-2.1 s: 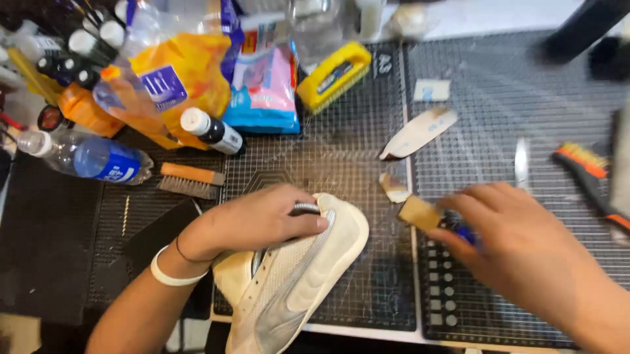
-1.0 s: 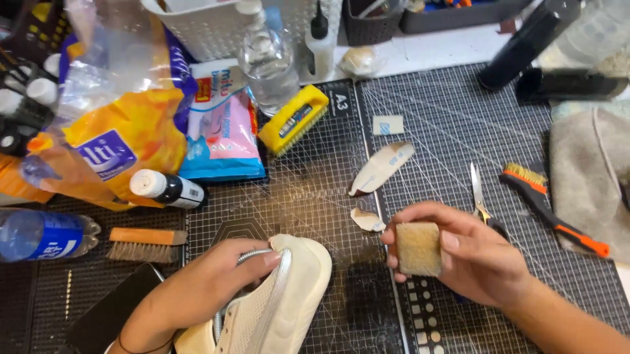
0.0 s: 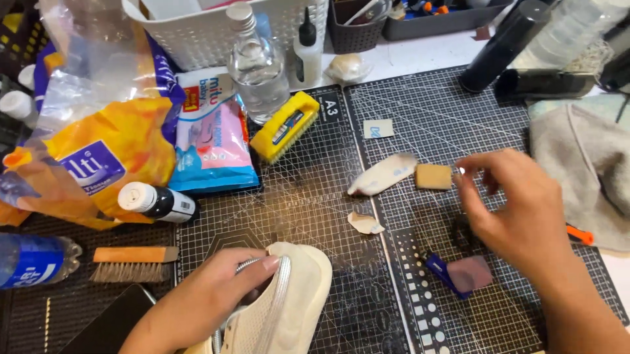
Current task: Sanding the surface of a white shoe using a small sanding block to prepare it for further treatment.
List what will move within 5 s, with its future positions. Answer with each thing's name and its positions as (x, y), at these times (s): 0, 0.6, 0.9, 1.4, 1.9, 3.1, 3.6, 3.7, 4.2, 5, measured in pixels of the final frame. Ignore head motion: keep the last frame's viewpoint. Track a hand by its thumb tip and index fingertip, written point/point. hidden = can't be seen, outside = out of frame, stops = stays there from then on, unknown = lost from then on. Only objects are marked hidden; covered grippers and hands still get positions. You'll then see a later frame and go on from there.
white sneaker with silver stripe: (281, 310) (297, 286) (297, 288) (294, 293) (296, 294) (252, 338) outside outside outside (278, 281)
small tan sanding block: (433, 176) (468, 194) (460, 212) (444, 222) (440, 241) (398, 237) (316, 269) (317, 278) (338, 268) (289, 306)
left hand: (279, 256)/(281, 285) (280, 246)/(273, 254) (281, 258)/(274, 254) (278, 252)/(275, 258) (279, 257)/(277, 258) (264, 262)/(228, 291) (266, 264)/(242, 295) (268, 264)/(243, 297) (273, 268)/(270, 292) (271, 246)/(267, 274)
right hand: (461, 176)/(458, 169) (500, 199)/(456, 169) (490, 207)/(443, 184) (461, 234)/(428, 197) (458, 249)/(484, 255) (411, 242)/(390, 220) (296, 282)/(295, 258) (295, 292)/(299, 271) (318, 280)/(320, 261) (311, 296)/(297, 283)

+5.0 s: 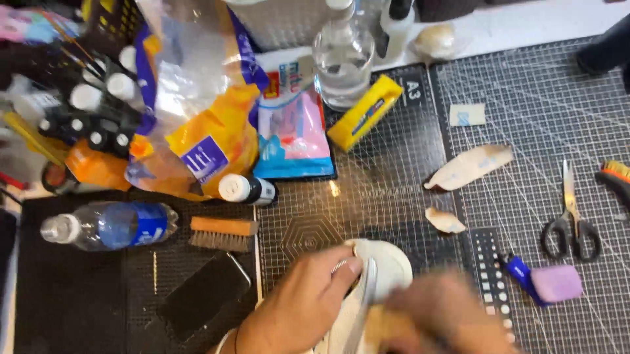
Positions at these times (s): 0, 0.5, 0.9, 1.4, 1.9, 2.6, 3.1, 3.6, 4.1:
white sneaker with silver stripe: (367, 293) (363, 292) (370, 305) (360, 314) (361, 320) (361, 310) (360, 307) (361, 305) (359, 315)
small tan sanding block: (386, 326) (409, 278) outside (381, 347) (406, 341) (402, 312) (377, 336) (378, 331) outside
left hand: (362, 259)/(355, 283) (357, 259)/(352, 270) (359, 263)/(350, 287) (355, 269)/(345, 294) (358, 266)/(339, 295) (359, 260)/(344, 289) (357, 257)/(357, 279) (357, 259)/(360, 279) (354, 257)/(338, 286)
right hand: (411, 324)/(390, 301) (391, 300)/(381, 270) (421, 293)/(409, 306) (386, 345)/(391, 325) (390, 346)/(393, 320) (389, 324)/(392, 298) (381, 351)/(379, 324) outside/(385, 326) outside

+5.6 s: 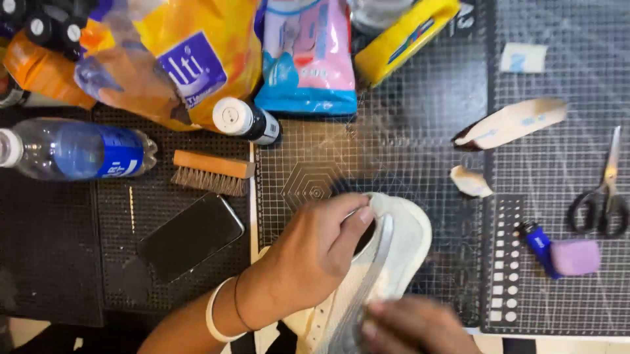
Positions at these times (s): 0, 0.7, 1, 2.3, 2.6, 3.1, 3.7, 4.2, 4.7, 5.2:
white sneaker with silver stripe: (372, 275) (374, 282) (368, 291) (396, 289) (395, 314) outside (348, 313) (341, 305) (340, 299) (336, 298)
small tan sanding block: hidden hidden hidden (376, 321) (537, 288) outside (402, 308) (392, 306) (385, 311) (381, 308)
left hand: (368, 212)/(356, 241) (375, 216)/(365, 243) (376, 222)/(370, 245) (393, 225)/(403, 226) (385, 240)/(387, 239) outside/(352, 332) (352, 341)/(323, 291) (351, 337)/(314, 274) (351, 339)/(315, 278) (351, 339)/(317, 273)
right hand: (371, 337)/(373, 306) (392, 304)/(395, 279) (394, 318)/(387, 280) (395, 340)/(415, 349) (523, 298)/(521, 265) outside (387, 323)/(381, 308) (375, 321)/(372, 305) (373, 324)/(369, 313) (360, 319)/(362, 305)

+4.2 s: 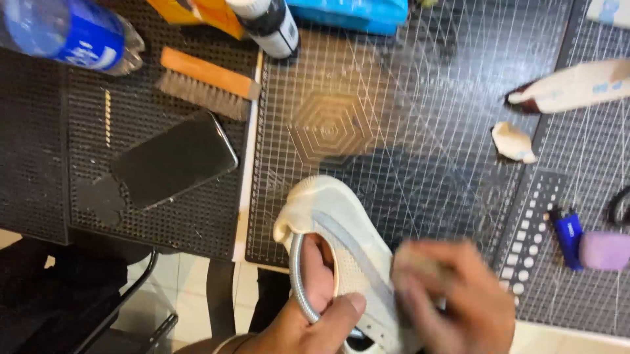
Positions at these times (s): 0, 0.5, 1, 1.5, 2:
small tan sanding block: (418, 270) (407, 274) (404, 270) (404, 277) (421, 279)
left hand: (358, 298)/(320, 221) (358, 300)/(322, 226) (358, 300)/(325, 220) (358, 293)/(334, 211) (357, 295)/(343, 218)
right hand: (393, 284)/(393, 266) (389, 288)/(386, 274) (374, 280)/(380, 263) (379, 289)/(381, 270) (401, 292)/(405, 278)

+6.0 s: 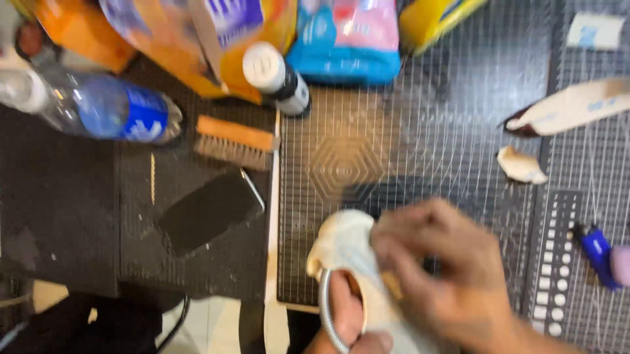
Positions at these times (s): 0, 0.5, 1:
white sneaker with silver stripe: (372, 290) (369, 287) (362, 280)
small tan sanding block: (392, 251) (425, 266) (424, 308)
right hand: (382, 244)/(378, 247) (409, 289)/(401, 273) (425, 272)/(415, 256)

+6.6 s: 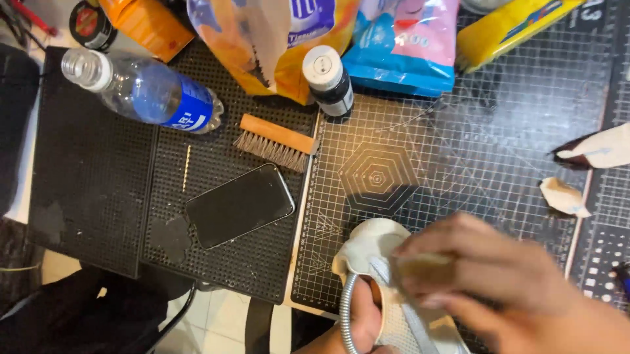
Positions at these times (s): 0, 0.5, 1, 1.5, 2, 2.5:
white sneaker with silver stripe: hidden hidden (406, 318) (404, 332) hidden hidden
small tan sanding block: (423, 269) (434, 259) (426, 217) (435, 247) (435, 221) (444, 240)
right hand: (428, 309)/(404, 287) (446, 286)/(430, 287) (401, 225)/(399, 234) (427, 270)/(405, 254) (437, 239)/(421, 220) (457, 278)/(443, 246)

